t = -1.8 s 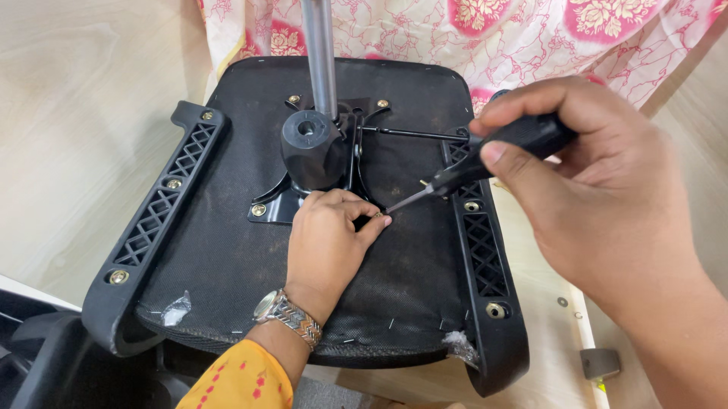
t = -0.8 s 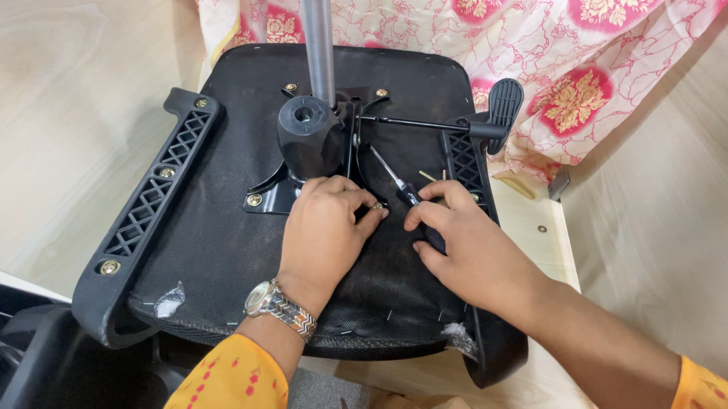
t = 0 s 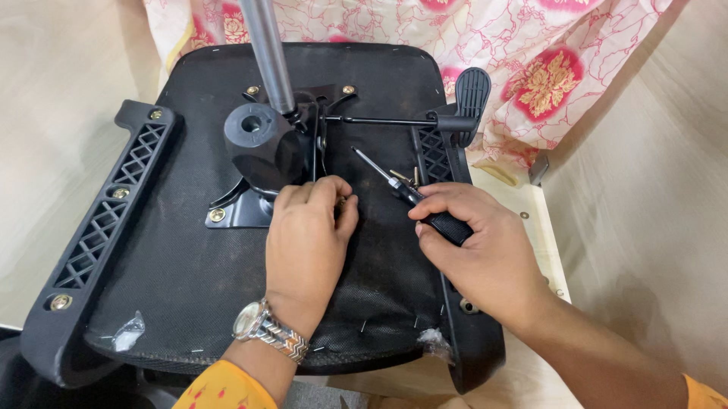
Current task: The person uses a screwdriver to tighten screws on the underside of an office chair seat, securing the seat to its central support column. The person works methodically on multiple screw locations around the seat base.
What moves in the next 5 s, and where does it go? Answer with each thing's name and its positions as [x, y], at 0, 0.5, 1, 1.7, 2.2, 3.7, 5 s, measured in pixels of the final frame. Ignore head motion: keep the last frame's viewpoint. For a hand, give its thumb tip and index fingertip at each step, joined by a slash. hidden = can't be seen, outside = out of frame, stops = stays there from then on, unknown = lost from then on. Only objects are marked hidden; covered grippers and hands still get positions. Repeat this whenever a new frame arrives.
black-handled screwdriver: [414, 198] [416, 200] [411, 198] [408, 197] [412, 199] [193, 147] [132, 150]
brass screw: [341, 201] hidden hidden [353, 182] stops
left hand: [354, 200]/[343, 193] [363, 171]/[366, 162] [343, 199]/[355, 165] [369, 225]/[346, 230] [367, 184]/[360, 186] [172, 227]/[181, 201] [186, 211]/[194, 200]
right hand: [422, 230]/[419, 215] [418, 228]/[415, 212] [418, 228]/[413, 213] [420, 231]/[415, 215] [423, 231]/[420, 215] [197, 146]/[173, 74] [127, 149]/[111, 82]

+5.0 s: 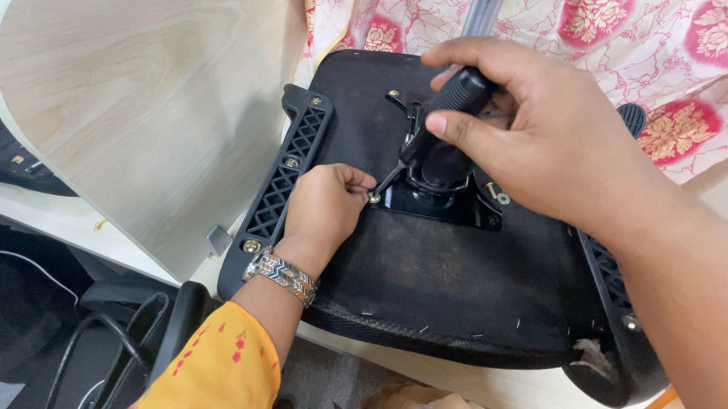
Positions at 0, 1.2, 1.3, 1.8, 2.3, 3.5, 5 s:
black-handled screwdriver: [433, 128] [420, 130] [427, 124] [438, 124] [447, 120] [458, 134] [470, 132]
brass screw: [373, 198] [372, 191] [376, 191] hidden hidden [392, 190] [389, 190]
left hand: [365, 191]/[370, 183] [379, 201]/[380, 184] [364, 196]/[377, 180] [390, 192]/[384, 185] [390, 198]/[381, 183] [375, 197]/[388, 181] [385, 201]/[384, 186]
right hand: [437, 127]/[437, 71] [422, 126]/[418, 68] [439, 121]/[428, 52] [453, 147]/[451, 85] [469, 130]/[451, 67] [484, 138]/[464, 97] [495, 146]/[484, 87]

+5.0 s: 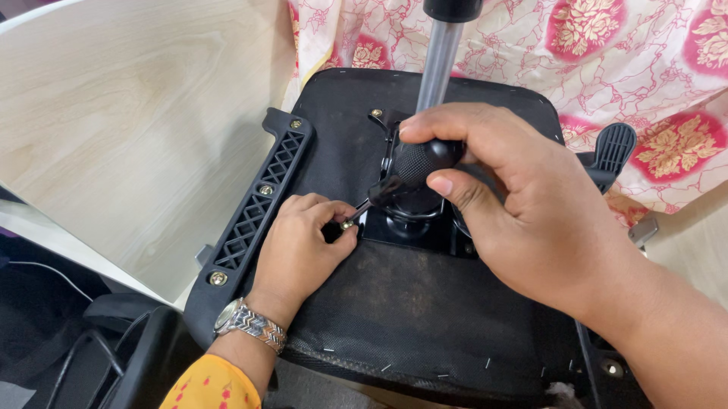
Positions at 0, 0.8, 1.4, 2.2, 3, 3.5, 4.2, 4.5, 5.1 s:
black-handled screwdriver: [404, 176] [408, 180] [403, 180] [397, 185] [386, 188] [395, 184] [401, 168] [400, 171] [397, 175]
left hand: [352, 230]/[352, 215] [352, 227]/[352, 219] [351, 227]/[349, 219] [352, 228]/[348, 220] [351, 226]/[344, 217] [353, 227]/[343, 223] [350, 227]/[346, 222] [353, 226]/[343, 223] [352, 226]/[341, 225]
right hand: [432, 189]/[413, 131] [436, 189]/[424, 129] [430, 195]/[430, 135] [413, 195]/[428, 132] [403, 212]/[388, 152] [407, 213]/[392, 152] [418, 177]/[419, 115] [426, 177]/[415, 128] [410, 177]/[408, 125]

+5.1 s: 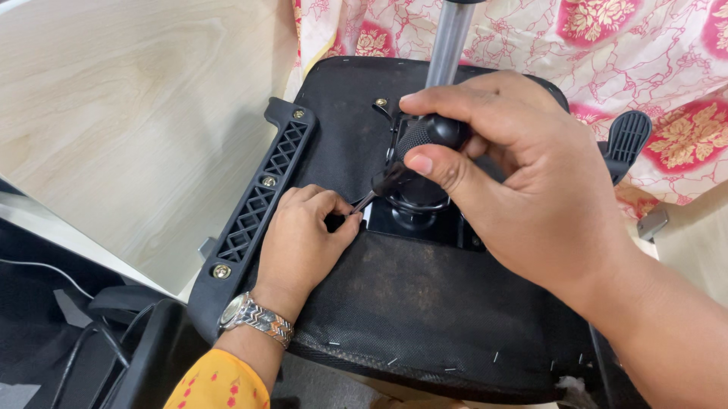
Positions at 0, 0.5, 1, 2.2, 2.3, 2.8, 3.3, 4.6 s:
black-handled screwdriver: [404, 162] [406, 155] [404, 160] [407, 169] [408, 166] [412, 160] [414, 173] [405, 169]
right hand: [417, 165]/[415, 110] [420, 162]/[421, 94] [433, 164]/[408, 104] [415, 176]/[418, 130] [427, 176]/[421, 124] [427, 173]/[423, 116] [454, 173]/[430, 148] [425, 185]/[415, 137]

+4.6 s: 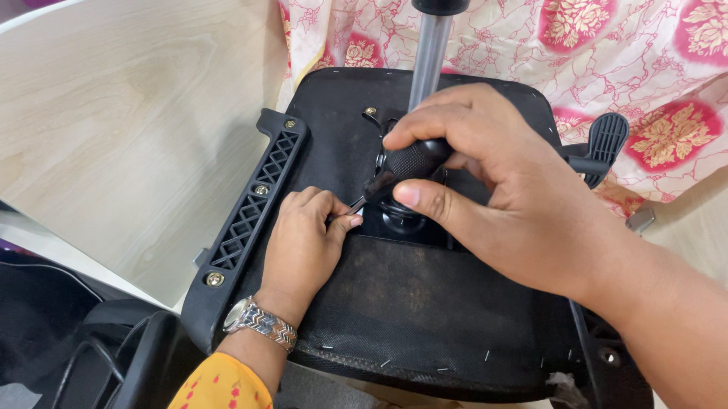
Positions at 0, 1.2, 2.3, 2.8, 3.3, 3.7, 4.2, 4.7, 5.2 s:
black-handled screwdriver: [392, 175] [389, 177] [379, 170] [389, 159] [385, 169] [386, 167] [383, 174] [389, 188] [386, 174]
right hand: [413, 190]/[401, 144] [396, 198]/[383, 145] [409, 180]/[378, 132] [400, 164]/[401, 105] [404, 183]/[393, 145] [419, 166]/[392, 125] [396, 183]/[384, 131] [419, 208]/[370, 162] [395, 198]/[404, 136]

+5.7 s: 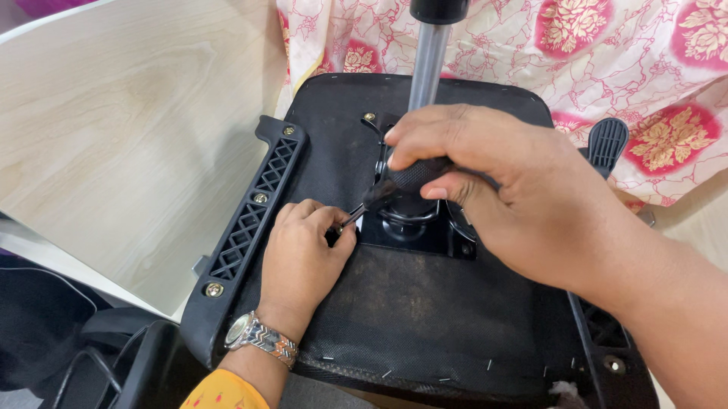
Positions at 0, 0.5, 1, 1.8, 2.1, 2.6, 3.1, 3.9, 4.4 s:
black-handled screwdriver: [395, 186] [383, 190] [385, 198] [394, 191] [394, 188] [391, 182] [395, 182] [389, 188] [385, 187]
right hand: [434, 190]/[402, 155] [394, 212]/[390, 141] [425, 206]/[388, 170] [407, 199]/[403, 164] [414, 204]/[405, 146] [413, 195]/[404, 145] [431, 183]/[407, 151] [418, 198]/[395, 137] [391, 204]/[380, 149]

